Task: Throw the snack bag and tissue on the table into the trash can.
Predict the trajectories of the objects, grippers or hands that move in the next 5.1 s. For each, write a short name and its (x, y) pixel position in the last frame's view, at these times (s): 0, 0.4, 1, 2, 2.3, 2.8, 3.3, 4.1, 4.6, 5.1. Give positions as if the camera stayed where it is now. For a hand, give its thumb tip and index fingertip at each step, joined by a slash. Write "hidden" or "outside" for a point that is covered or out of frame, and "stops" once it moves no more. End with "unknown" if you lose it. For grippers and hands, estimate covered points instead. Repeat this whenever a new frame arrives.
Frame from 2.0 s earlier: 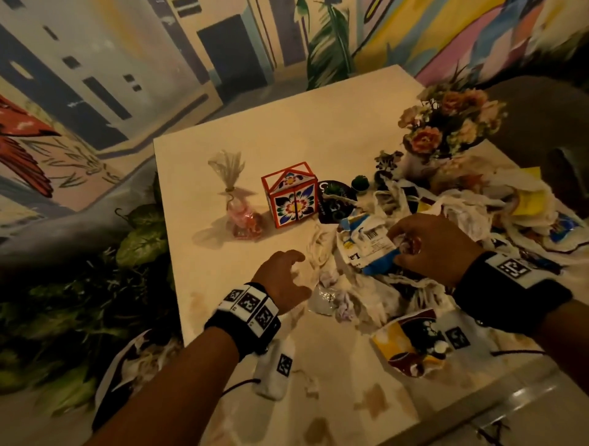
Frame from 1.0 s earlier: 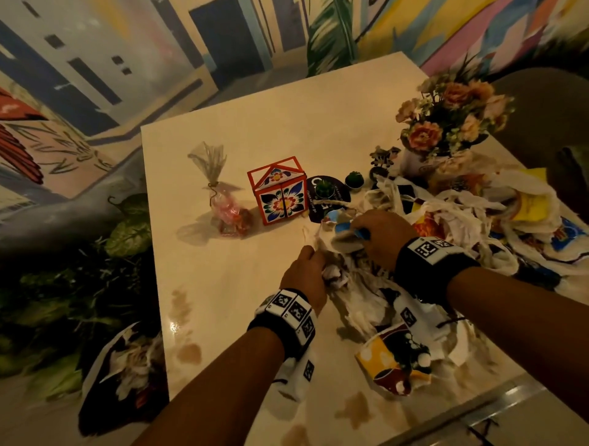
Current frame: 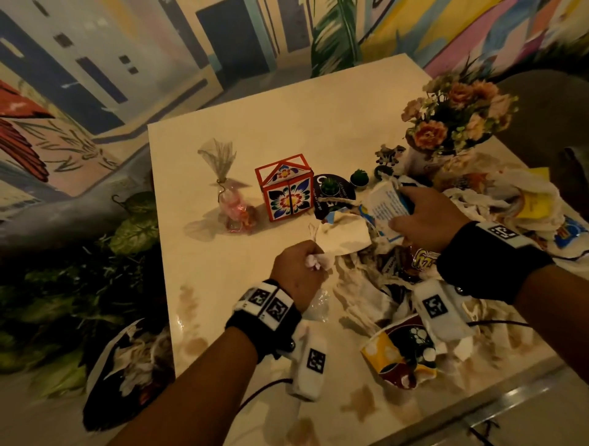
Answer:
blue and white drink carton: (387, 210) (370, 196) (163, 238) (133, 349) (160, 359) (171, 366) (170, 360) stops
crumpled tissue with clear wrapper: (318, 267) (257, 239) (97, 298) (129, 358) hidden hidden hidden hidden hidden hidden
left hand: (321, 272)/(325, 267) (267, 245)/(265, 227) (97, 300)/(92, 291) (112, 361)/(120, 351) (137, 370)/(145, 347) (152, 372)/(148, 349) (87, 358)/(96, 349) (189, 267)/(191, 262) (321, 241)/(315, 217) (350, 249)/(327, 218)
right hand: (389, 218)/(384, 197) (376, 205)/(368, 181) (186, 240)/(186, 226) (140, 358)/(150, 340) (167, 362)/(174, 352) (174, 368)/(183, 356) (123, 372)/(137, 355) (282, 298)/(281, 284) (413, 248)/(404, 229) (396, 259)/(383, 233)

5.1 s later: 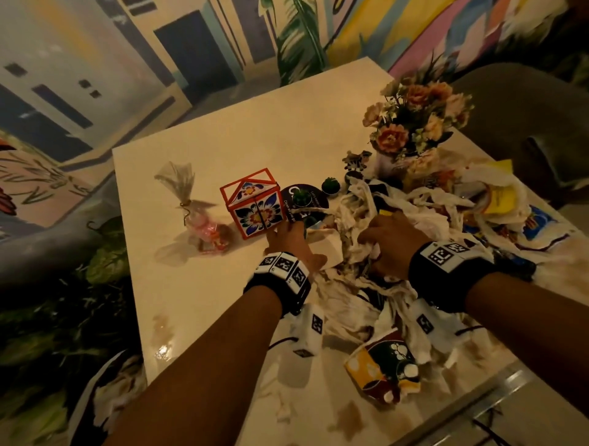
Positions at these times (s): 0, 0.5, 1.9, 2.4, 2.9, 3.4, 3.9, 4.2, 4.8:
flattened white and blue paper cup: (322, 243) (314, 248) (302, 253) (265, 223) (129, 281) (10, 395) (58, 416) (105, 402) (116, 400)
twisted white tissue strip: (354, 230) (353, 230) (356, 226) (357, 201) (239, 218) (32, 367) (71, 407) (125, 394) (158, 393)
left hand: (326, 260)/(302, 230) (316, 259)/(295, 243) (307, 262)/(294, 243) (274, 249)/(269, 218) (145, 302)/(135, 277) (16, 405)/(7, 391) (43, 429)/(51, 415) (95, 403)/(91, 410) unknown
right hand: (371, 266)/(357, 240) (374, 252)/(361, 248) (372, 231)/(369, 222) (371, 174)/(359, 177) (248, 187)/(239, 197) (55, 333)/(51, 340) (98, 392)/(78, 398) (128, 394)/(136, 388) (159, 394)/(168, 383)

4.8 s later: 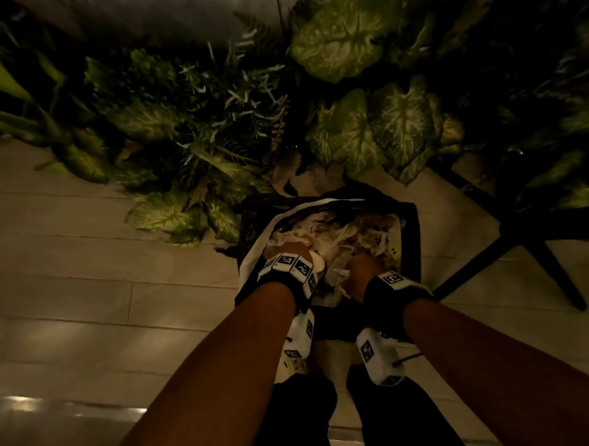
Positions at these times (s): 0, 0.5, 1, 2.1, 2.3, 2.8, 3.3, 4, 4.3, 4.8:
flattened white and blue paper cup: (314, 265) (312, 264) (312, 285) hidden hidden hidden hidden hidden hidden hidden
twisted white tissue strip: (339, 274) (339, 278) (378, 337) hidden hidden hidden hidden hidden hidden hidden
right hand: (345, 278)/(349, 267) (338, 293)/(343, 256) (365, 306)/(360, 275) unknown

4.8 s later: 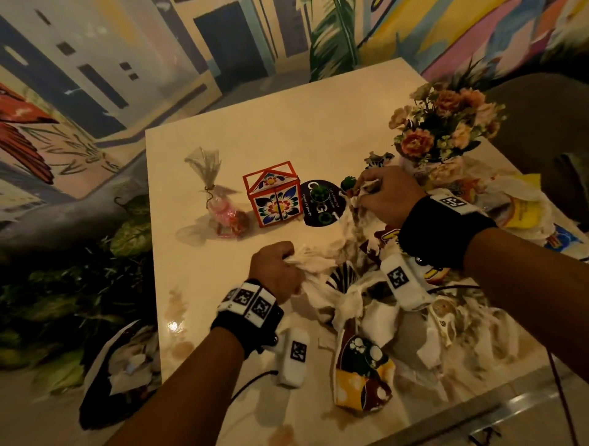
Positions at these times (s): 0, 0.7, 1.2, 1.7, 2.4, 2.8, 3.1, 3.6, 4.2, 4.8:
large white tissue: (318, 274) (268, 209) (208, 212) (77, 270) (13, 345) (83, 356) (128, 355) (156, 358) (141, 355) (130, 365)
stained crumpled tissue: (354, 219) (343, 215) (310, 215) (148, 250) outside (16, 362) (86, 360) (128, 358) (100, 361) hidden
left hand: (297, 276)/(294, 268) (262, 213)/(250, 209) (199, 212)/(192, 201) (49, 260)/(54, 251) outside (66, 354)/(70, 351) (110, 354)/(115, 346) (139, 359)/(134, 343) (129, 369)/(128, 338) (41, 328)/(46, 323)
right hand: (357, 196)/(354, 194) (342, 199)/(340, 198) (325, 190)/(323, 193) (222, 215)/(224, 218) (43, 314)/(54, 317) (105, 334)/(104, 336) (138, 352)/(143, 348) (160, 357)/(175, 345) (143, 353)/(153, 341) (51, 381)/(59, 369)

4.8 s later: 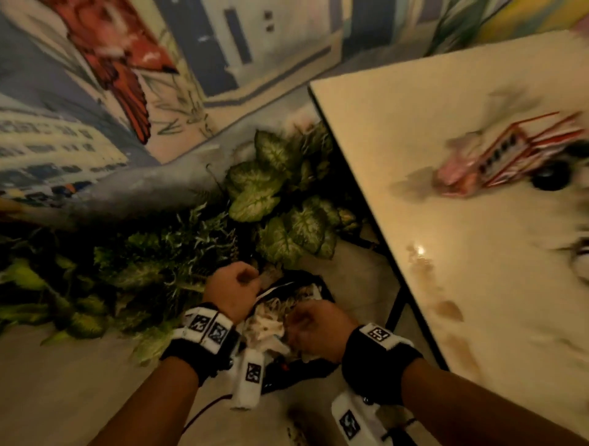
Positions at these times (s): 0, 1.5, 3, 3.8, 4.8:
zebra-striped paper cup: hidden outside outside (254, 304) (280, 315)
yellow, black and red paper cup: hidden outside outside (355, 248) (307, 325)
left hand: (258, 280)/(257, 276) outside/(563, 232) (530, 197)/(544, 183) (242, 312)/(232, 304) (275, 318)/(261, 308)
right hand: (291, 335)/(285, 324) outside outside (346, 254)/(337, 236) (302, 321)/(303, 313)

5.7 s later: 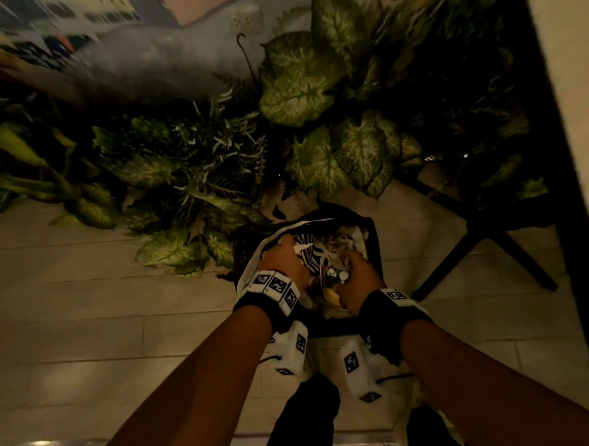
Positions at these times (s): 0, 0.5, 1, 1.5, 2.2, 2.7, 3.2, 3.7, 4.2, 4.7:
zebra-striped paper cup: (311, 255) (421, 293) hidden hidden hidden hidden hidden hidden hidden hidden
left hand: (310, 260)/(290, 238) (363, 196)/(356, 195) outside outside outside outside unknown
right hand: (331, 279)/(338, 254) (442, 369)/(419, 327) outside outside outside outside outside unknown

